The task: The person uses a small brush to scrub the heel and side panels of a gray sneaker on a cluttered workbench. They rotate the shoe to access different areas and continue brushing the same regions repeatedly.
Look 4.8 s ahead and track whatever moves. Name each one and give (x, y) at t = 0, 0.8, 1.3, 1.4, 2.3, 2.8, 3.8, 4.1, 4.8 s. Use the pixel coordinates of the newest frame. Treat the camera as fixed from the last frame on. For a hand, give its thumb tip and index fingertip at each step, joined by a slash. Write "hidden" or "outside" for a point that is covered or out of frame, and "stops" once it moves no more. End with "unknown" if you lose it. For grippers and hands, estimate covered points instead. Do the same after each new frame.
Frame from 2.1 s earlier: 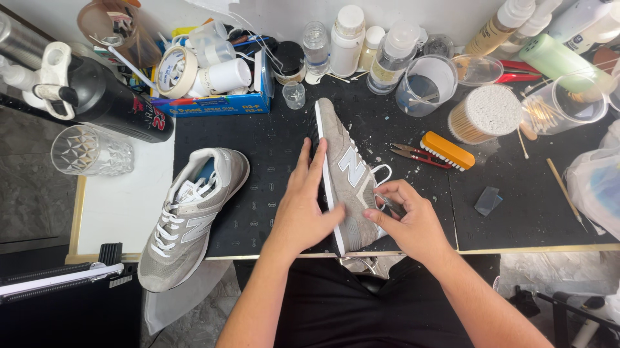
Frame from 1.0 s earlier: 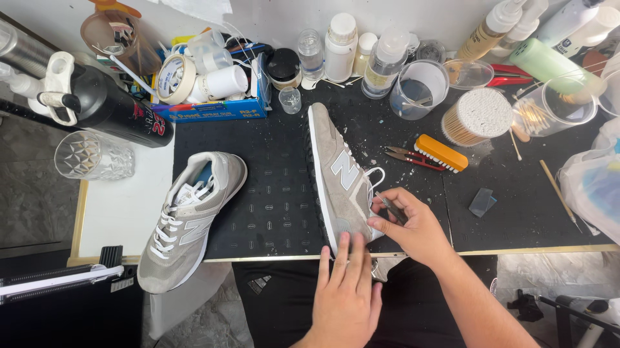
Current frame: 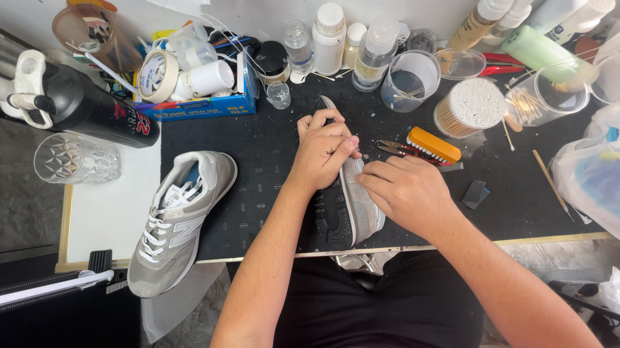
slim metal utility knife with red tip: (412, 174) (414, 172) (416, 180) (416, 175) (415, 186) (414, 188) (410, 187) (410, 191) (407, 195)
right hand: (366, 190)/(361, 182) (365, 192)/(362, 185) (364, 201)/(364, 194) (364, 191)/(364, 184) (366, 206)/(362, 195) (365, 205)/(366, 199) (363, 202)/(364, 196) (365, 205)/(366, 199) (360, 200)/(362, 195)

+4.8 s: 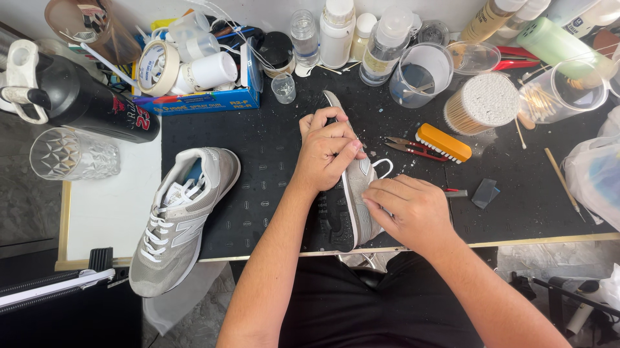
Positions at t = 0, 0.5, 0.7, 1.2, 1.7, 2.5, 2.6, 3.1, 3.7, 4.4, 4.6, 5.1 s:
slim metal utility knife with red tip: (416, 196) (415, 197) (416, 196) (415, 196) (413, 198) (410, 196) (410, 197) (410, 196) (408, 200) (402, 185) stops
left hand: (358, 145)/(362, 157) (359, 145)/(362, 155) (359, 147)/(362, 157) (358, 148)/(362, 157) (342, 216)/(358, 171) (357, 185)/(363, 169) (358, 185)/(364, 169) (360, 182)/(364, 169) (358, 179)/(363, 169) (352, 154)/(344, 121) stops
right hand: (367, 201)/(368, 196) (367, 204)/(370, 199) (367, 203)/(370, 200) (368, 205)/(369, 200) (381, 199)/(378, 189) (362, 209)/(365, 202) (361, 205)/(363, 201) (364, 208)/(366, 202) (369, 209)/(365, 203) (371, 191)/(367, 183) stops

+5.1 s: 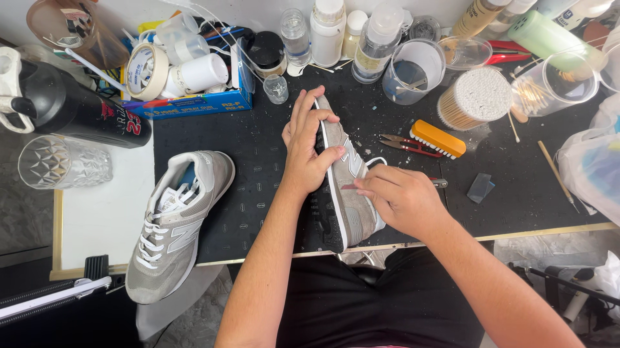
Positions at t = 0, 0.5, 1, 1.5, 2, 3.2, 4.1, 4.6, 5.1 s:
gray suede sneaker: (345, 172) (346, 172) (346, 170) (345, 172) (344, 171) (339, 167) (325, 168) stops
slim metal utility knife with red tip: (395, 185) (398, 191) (396, 187) (398, 197) (398, 189) (418, 210) (404, 217) (421, 196) (416, 192)
left hand: (343, 155)/(335, 122) (342, 155)/(333, 121) (341, 156)/(333, 122) (340, 157)/(333, 124) (341, 155)/(334, 123) (321, 152)/(310, 126) (372, 244)/(363, 239) (340, 178)/(338, 144) (344, 192)/(334, 148)
right hand: (364, 193)/(358, 185) (371, 197)/(361, 192) (367, 192)/(361, 188) (369, 202)/(360, 196) (366, 197)/(363, 190) (389, 209)/(390, 188) (382, 206)/(380, 185) (389, 193)/(395, 159) (381, 196)/(389, 163)

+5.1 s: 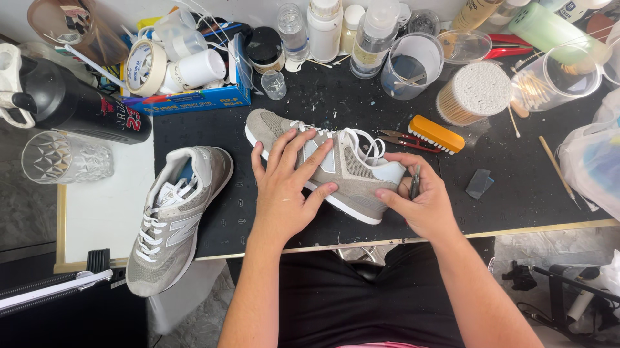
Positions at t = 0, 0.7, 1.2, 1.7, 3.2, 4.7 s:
gray suede sneaker: (323, 164) (323, 164) (322, 165) (302, 189) (308, 164) (312, 160)
slim metal utility knife with red tip: (414, 189) (415, 192) (417, 192) (423, 187) (413, 163) (416, 161)
left hand: (341, 189)/(331, 144) (327, 192)/(332, 143) (323, 175)/(334, 145) (297, 219)/(288, 177) (393, 140)/(384, 154) (397, 134)/(386, 151)
right hand: (379, 193)/(387, 160) (394, 195)/(400, 152) (406, 184)/(406, 151) (426, 170)/(413, 145) (401, 164)/(404, 156) (395, 163)/(399, 161)

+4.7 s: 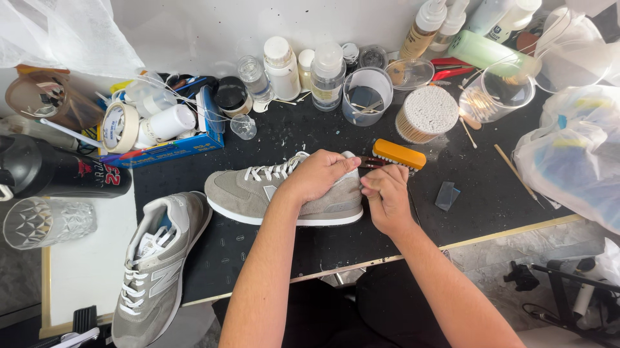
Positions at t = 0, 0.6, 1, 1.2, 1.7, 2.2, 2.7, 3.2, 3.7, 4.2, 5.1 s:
right hand: (362, 187)/(364, 186) (362, 187)/(364, 186) (361, 187)/(365, 187) (361, 187)/(364, 186) (360, 190)/(364, 189) (357, 193)/(362, 190) (365, 193)/(373, 185) (361, 191)/(364, 187) (354, 195)/(359, 192) (354, 196)/(358, 193) (352, 199)/(356, 196)

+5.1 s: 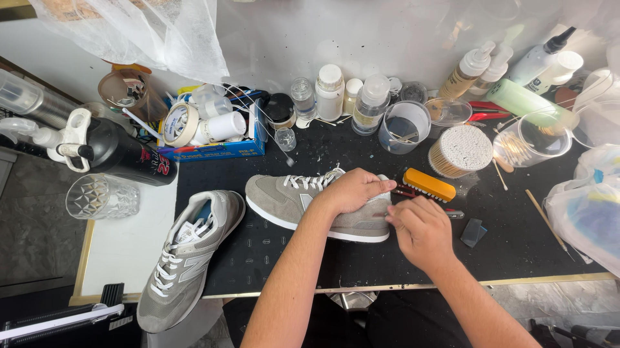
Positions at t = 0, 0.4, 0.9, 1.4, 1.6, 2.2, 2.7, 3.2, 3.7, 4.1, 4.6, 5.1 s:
gray suede sneaker: (318, 205) (319, 205) (318, 205) (319, 205) (317, 203) (319, 204) (318, 202) (319, 203) (320, 204) (317, 209) (323, 224) (322, 224)
left hand: (395, 185)/(386, 196) (395, 186)/(387, 193) (395, 185)/(388, 193) (397, 185)/(385, 197) (397, 184)/(386, 196) (397, 184)/(386, 198) (397, 184)/(386, 197) (397, 184)/(385, 197) (398, 184)/(385, 200) (393, 185)/(377, 207) (383, 181)/(368, 197) (380, 176)/(373, 192)
right hand: (388, 216)/(392, 214) (390, 215)/(392, 212) (389, 215)/(392, 211) (391, 215)/(395, 212) (393, 211)/(398, 212) (393, 217)/(396, 212) (394, 220)/(395, 214) (379, 222)/(393, 215) (385, 219)/(392, 215) (409, 219)/(410, 214) (396, 218)/(394, 208) (390, 217)/(390, 206)

